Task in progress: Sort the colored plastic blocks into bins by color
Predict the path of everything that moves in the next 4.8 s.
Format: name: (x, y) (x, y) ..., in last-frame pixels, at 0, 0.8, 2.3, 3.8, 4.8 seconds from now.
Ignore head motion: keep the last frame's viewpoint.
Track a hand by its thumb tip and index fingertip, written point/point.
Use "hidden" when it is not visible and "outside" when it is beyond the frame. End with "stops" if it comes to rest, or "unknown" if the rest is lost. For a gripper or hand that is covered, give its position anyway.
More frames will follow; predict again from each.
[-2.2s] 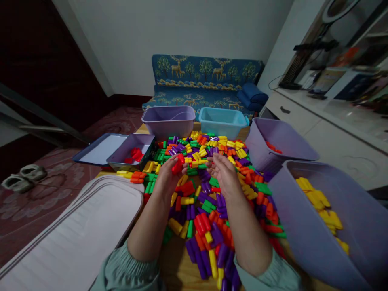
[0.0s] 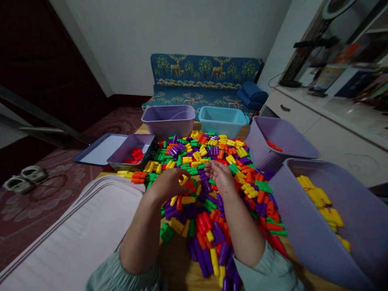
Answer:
left hand: (190, 188)/(190, 176) (186, 172)/(188, 170) (203, 192)/(202, 178) (196, 186)/(200, 175) (199, 189)/(202, 174)
right hand: (211, 161)/(210, 163) (212, 171)/(211, 165) (209, 190)/(201, 174) (205, 187)/(200, 178) (206, 183)/(202, 174)

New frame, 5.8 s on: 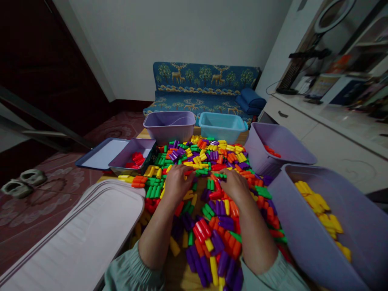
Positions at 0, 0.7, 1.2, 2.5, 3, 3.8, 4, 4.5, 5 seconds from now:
bunch of green blocks: hidden (202, 178) (200, 178) (216, 170) (202, 171) (212, 179) stops
left hand: (194, 172)/(194, 171) (195, 185)/(200, 172) (195, 186)/(199, 171) (188, 166)/(187, 164) (191, 159)/(195, 158) (193, 178)/(196, 174) (194, 180)/(194, 173) (195, 181)/(194, 176) (197, 180)/(193, 177)
right hand: (223, 181)/(219, 173) (203, 184)/(199, 179) (203, 186)/(197, 181) (213, 166)/(212, 163) (198, 171)/(196, 165) (214, 174)/(214, 167) (209, 180)/(206, 172) (207, 183)/(201, 175) (208, 183)/(205, 172)

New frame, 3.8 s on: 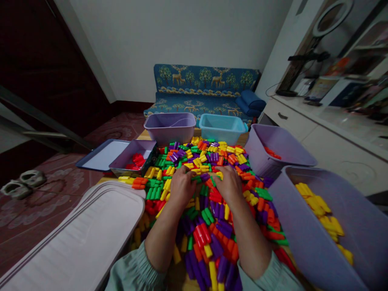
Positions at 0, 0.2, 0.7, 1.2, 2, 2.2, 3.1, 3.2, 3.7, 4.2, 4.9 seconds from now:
bunch of green blocks: (213, 180) (211, 180) (211, 180) (210, 181) (215, 170) (210, 166) (216, 126) hidden hidden hidden hidden
left hand: (194, 179)/(196, 175) (195, 181)/(195, 174) (195, 183)/(195, 178) (197, 181)/(193, 178) (186, 167)/(185, 159) (192, 166)/(188, 157) (219, 119)/(217, 122) (217, 126)/(215, 127) (195, 172)/(191, 158) (196, 176)/(193, 166) (196, 176)/(194, 167)
right hand: (215, 175)/(214, 168) (209, 181)/(206, 173) (208, 184)/(201, 176) (208, 184)/(206, 174) (218, 164)/(216, 171) (215, 164)/(215, 165) (224, 125)/(222, 125) (223, 130)/(221, 130) (217, 156)/(221, 151) (212, 164)/(216, 164) (223, 171)/(228, 166)

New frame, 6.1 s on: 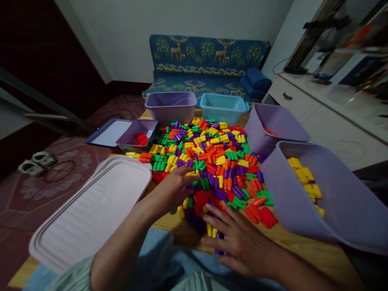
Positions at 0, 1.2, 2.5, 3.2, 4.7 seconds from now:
pile of multicolored blocks: (207, 167) (206, 161) (207, 163) (202, 159) (205, 153)
left hand: (190, 188)/(201, 179) (190, 166)/(199, 158) (162, 161)/(152, 168) (176, 202)/(187, 177) (202, 166)/(201, 153)
right hand: (223, 259)/(202, 242) (196, 181)/(194, 171) (153, 205)/(154, 197) (221, 198)/(225, 177) (235, 168)/(243, 151)

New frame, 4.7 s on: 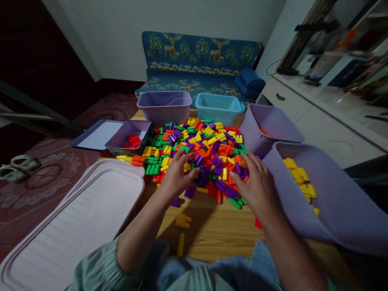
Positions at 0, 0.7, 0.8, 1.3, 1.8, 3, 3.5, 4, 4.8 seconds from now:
left hand: (198, 169)/(197, 155) (181, 228)/(194, 209) (184, 225)/(196, 210) (198, 191)/(204, 180) (189, 204)/(193, 186) (202, 182)/(206, 164) (195, 156)/(200, 148) (200, 166)/(202, 150) (190, 151)/(193, 152)
right hand: (232, 170)/(240, 153) (213, 212)/(222, 181) (213, 214)/(215, 187) (206, 180)/(197, 176) (244, 206)/(243, 186) (201, 177)/(201, 159) (217, 146)/(221, 134) (207, 161)/(202, 150) (212, 156)/(210, 147)

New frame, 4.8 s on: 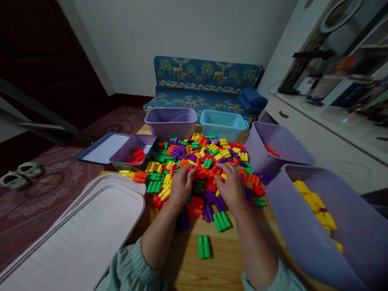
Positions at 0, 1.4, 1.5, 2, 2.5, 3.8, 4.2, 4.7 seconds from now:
bunch of orange blocks: (207, 173) (208, 173) (208, 170) (217, 173) (212, 175) (204, 173) (215, 168) (278, 141)
left hand: (195, 170)/(197, 169) (198, 173)/(199, 169) (199, 171)/(200, 170) (191, 167)/(186, 160) (196, 204)/(203, 196) (206, 177)/(209, 169) (202, 175)/(202, 165) (199, 179)/(206, 173)
right hand: (218, 175)/(215, 165) (207, 178)/(207, 165) (207, 175)/(208, 162) (219, 169)/(222, 162) (217, 180)/(210, 168) (205, 177)/(207, 165) (215, 171)/(218, 165) (276, 143)/(277, 139)

